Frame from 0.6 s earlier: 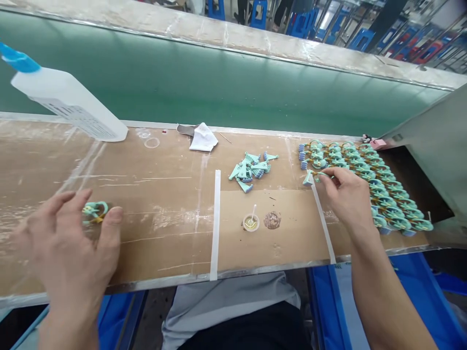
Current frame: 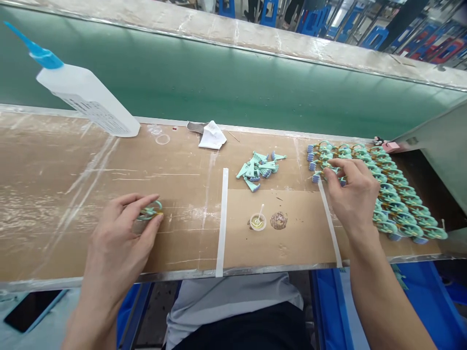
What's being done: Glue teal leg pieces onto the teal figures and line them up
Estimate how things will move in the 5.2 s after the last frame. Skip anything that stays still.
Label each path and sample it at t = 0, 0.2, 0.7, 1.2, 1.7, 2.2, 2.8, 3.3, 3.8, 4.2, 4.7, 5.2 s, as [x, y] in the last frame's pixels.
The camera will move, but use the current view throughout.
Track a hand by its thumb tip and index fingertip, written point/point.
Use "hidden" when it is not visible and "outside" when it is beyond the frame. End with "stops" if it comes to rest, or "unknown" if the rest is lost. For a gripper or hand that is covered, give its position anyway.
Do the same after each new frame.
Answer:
teal ring figure with leg attached: [327, 176] [328, 176] [328, 174] [321, 187] stops
teal ring figure with orange stem: [150, 210] [153, 211] [192, 223] [224, 229] [225, 232] [233, 240] [238, 241] stops
white glue swab: [260, 212] [260, 212] [260, 212] [261, 212] [268, 218] [269, 224] [273, 229] [265, 232] [268, 229] [265, 232] [263, 232] [263, 235]
left hand: [161, 211]/[158, 197] [168, 212]/[162, 202] [203, 223]/[185, 214] [235, 233]/[225, 219] [231, 230]/[232, 224] [245, 239]/[251, 237] [250, 240]/[255, 238] [251, 241]/[256, 240] stops
right hand: [332, 168]/[329, 162] [336, 175]/[337, 167] [329, 173]/[330, 162] [261, 209]/[260, 208] [265, 218]/[267, 227] [273, 224]/[267, 232] [277, 225]/[274, 232] [266, 228]/[265, 239] [272, 226]/[268, 234] [269, 228]/[267, 238] [267, 228]/[264, 240] [268, 232]/[264, 242]

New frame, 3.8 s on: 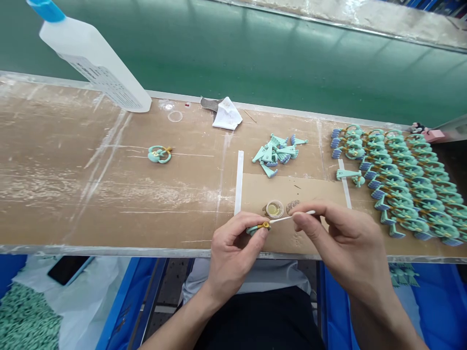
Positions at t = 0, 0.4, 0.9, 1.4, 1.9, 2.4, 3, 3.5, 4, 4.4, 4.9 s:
teal ring figure with orange stem: [258, 228] [259, 228] [259, 229] [258, 229] [259, 229] [259, 230] [258, 228] [257, 228] [263, 227] [263, 231] [265, 242]
white glue swab: [291, 217] [287, 219] [286, 219] [286, 223] [289, 221] [288, 220] [276, 199] stops
teal leg piece with blue foot: hidden hidden hidden hidden hidden hidden hidden [299, 160] [290, 230] [280, 245] [282, 257]
left hand: [267, 227]/[272, 226] [266, 227]/[270, 227] [266, 228]/[270, 229] [266, 230]/[272, 229] [266, 230]/[272, 228] [266, 231]/[273, 230] [264, 229]/[272, 228] [263, 229]/[271, 228] [269, 229]/[276, 223] [271, 231]/[278, 226] [266, 241]/[282, 237]
right hand: [295, 214]/[291, 222] [291, 216]/[289, 226] [289, 215]/[285, 227] [290, 219]/[286, 230] [294, 218]/[291, 228] [292, 218]/[290, 227] [305, 167]/[299, 167] [307, 170]/[297, 160] [290, 228]/[288, 227] [280, 238]/[282, 239] [279, 235]/[285, 250]

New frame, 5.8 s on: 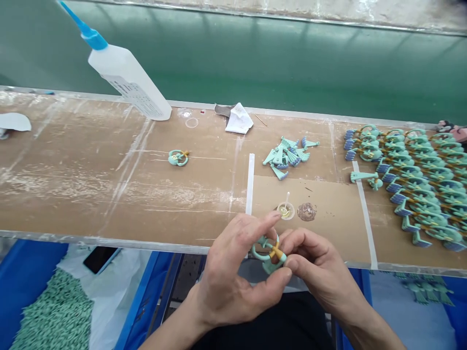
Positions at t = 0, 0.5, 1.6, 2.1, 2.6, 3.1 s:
teal ring figure with orange stem: [266, 246] [281, 269] [219, 240] [248, 249] [269, 257] [280, 251]
teal leg piece with blue foot: [273, 266] hidden [208, 277] [246, 270] [254, 276] [265, 285]
left hand: [284, 263]/[285, 215] [301, 282]/[310, 245] [206, 265]/[242, 199] [258, 268]/[254, 202] [269, 278]/[273, 219] [288, 288]/[274, 205]
right hand: [285, 260]/[285, 263] [282, 271]/[281, 266] [294, 255]/[290, 260] [274, 254]/[269, 246] [275, 249]/[274, 246] [284, 251]/[272, 260]

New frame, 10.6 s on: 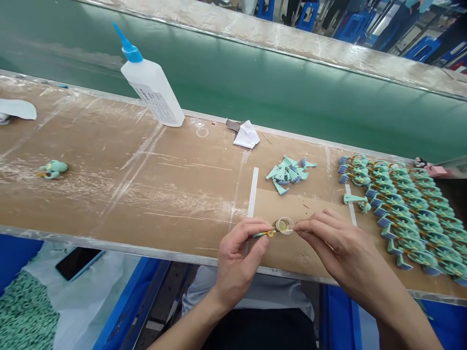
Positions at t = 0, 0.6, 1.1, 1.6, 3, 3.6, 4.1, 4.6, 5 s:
teal ring figure with orange stem: [263, 233] [271, 241] [271, 241] [271, 241] [271, 243] [272, 243] [273, 243] [273, 242] [270, 241]
white glue swab: [293, 229] [307, 234] [303, 234] [305, 237] [305, 237] [308, 237] [309, 236] [298, 222] [297, 217]
left hand: [268, 237]/[275, 233] [281, 242]/[284, 239] [279, 242]/[285, 240] [279, 243]/[284, 241] [279, 242]/[282, 243] [278, 243]/[284, 243] [280, 244]/[285, 243] [277, 243]/[284, 243] [275, 242]/[281, 243]
right hand: [304, 232]/[294, 239] [312, 231]/[307, 238] [305, 233]/[302, 240] [308, 236]/[303, 242] [306, 236]/[302, 245] [310, 236]/[307, 244] [311, 237]/[307, 244] [295, 224]/[295, 229] [310, 181]/[303, 171]

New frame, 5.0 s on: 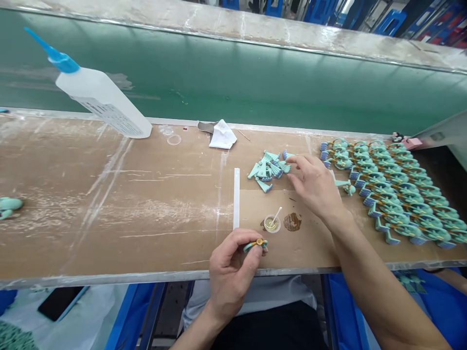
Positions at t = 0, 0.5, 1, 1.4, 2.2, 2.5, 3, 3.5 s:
teal ring figure with orange stem: [255, 246] [214, 142] [216, 136] [244, 219] [260, 242] [266, 252] [264, 252] [254, 253]
teal leg piece with blue foot: hidden [290, 163] [306, 189] [281, 239] [278, 258] [281, 268] [278, 266] [247, 276]
left hand: [260, 246]/[266, 246] [217, 142]/[222, 144] [218, 139]/[222, 143] [252, 221]/[254, 214] [265, 243]/[276, 236] [266, 252]/[286, 244] [263, 250]/[284, 245] [250, 246]/[257, 248]
right hand: [293, 174]/[285, 165] [299, 172]/[287, 166] [308, 186]/[303, 190] [281, 233]/[278, 234] [277, 238]/[279, 253] [283, 245]/[287, 264] [279, 246]/[283, 259] [275, 258]/[268, 258]

